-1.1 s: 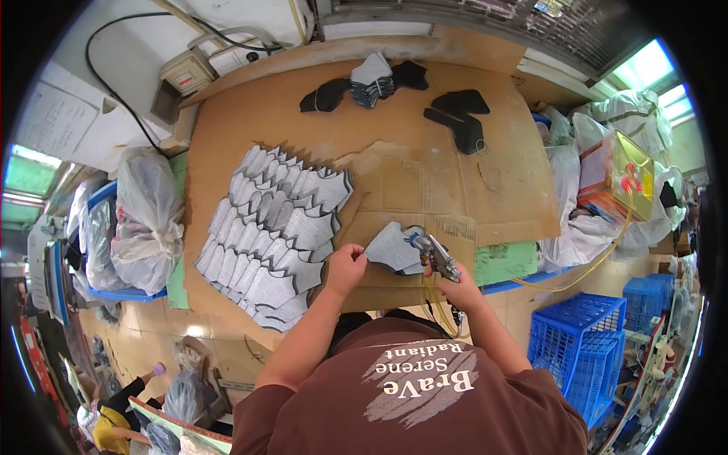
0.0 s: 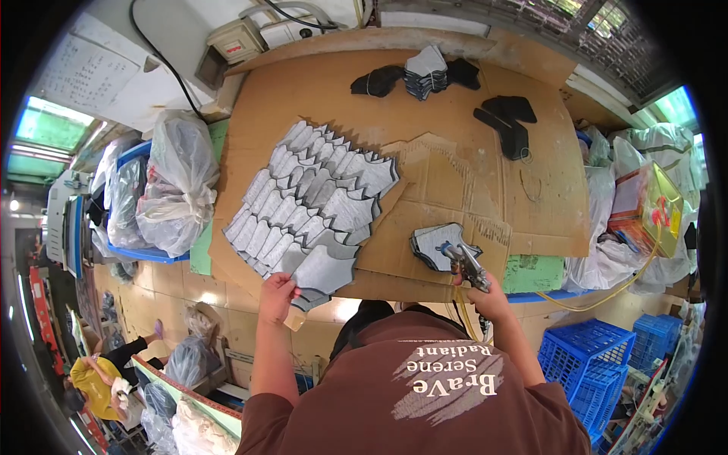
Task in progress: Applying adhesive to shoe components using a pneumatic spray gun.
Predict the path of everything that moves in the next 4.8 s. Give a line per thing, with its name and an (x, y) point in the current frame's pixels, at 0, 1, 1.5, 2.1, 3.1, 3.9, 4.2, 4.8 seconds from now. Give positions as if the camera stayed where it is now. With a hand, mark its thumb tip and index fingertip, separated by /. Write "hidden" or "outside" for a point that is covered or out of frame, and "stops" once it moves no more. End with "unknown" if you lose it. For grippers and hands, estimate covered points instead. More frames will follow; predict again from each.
metal pneumatic spray gun: (470, 267) (459, 268) (462, 265) (469, 264) (461, 262) (466, 266) (463, 268) (452, 269)
gray fabric shoe piece: (439, 242) (439, 242) (439, 242) (439, 242) (300, 203) (301, 164) stops
left hand: (293, 282)/(292, 278) (420, 251)/(416, 237) (419, 251)/(414, 238) (419, 250)/(413, 238) (270, 215)/(270, 212) (274, 172)/(269, 168) (404, 241)/(403, 230) (418, 252)/(415, 241)
right hand: (468, 293)/(458, 276) (457, 289)/(453, 280) (455, 286)/(452, 278) (462, 287)/(460, 278) (459, 286)/(451, 274) (462, 290)/(456, 274) (457, 291)/(451, 276) (449, 291)/(446, 284)

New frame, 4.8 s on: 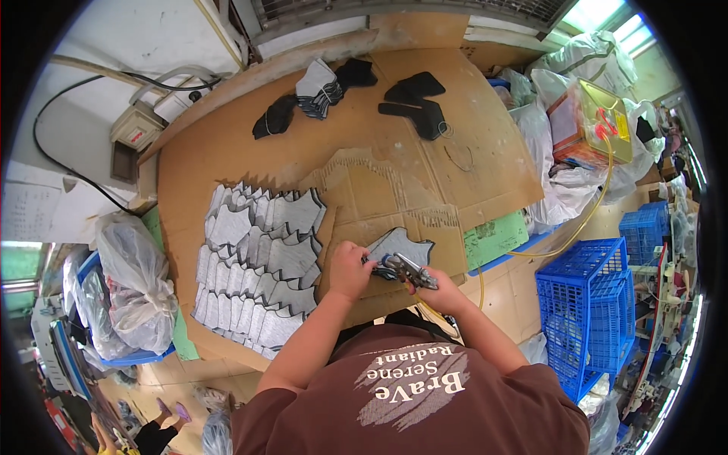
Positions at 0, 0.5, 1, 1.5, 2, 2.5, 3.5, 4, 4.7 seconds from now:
metal pneumatic spray gun: (409, 271) (431, 257) (427, 264) (417, 268) (409, 273) (422, 262) (422, 265) (409, 269) (423, 257)
gray fabric shoe piece: (399, 247) (393, 251) (290, 227) (238, 230) (240, 230) (240, 230) hidden hidden hidden
gray fabric shoe piece: hidden hidden (393, 250) (393, 250) (393, 250) (388, 253) (248, 234) stops
left hand: (372, 266)/(365, 257) (373, 264)/(365, 259) (259, 246)/(258, 246) (224, 244)/(215, 244) (374, 270)/(366, 258) (373, 268)/(364, 257) (232, 250)/(223, 246) (368, 266)/(361, 252) (368, 265)/(362, 253)
right hand: (416, 292)/(410, 286) (429, 280)/(424, 272) (430, 288)/(416, 273) (423, 290)/(412, 279) (418, 293)/(413, 289) (424, 283)/(419, 277) (425, 288)/(414, 280) (418, 289)/(412, 283) (422, 280)/(419, 274)

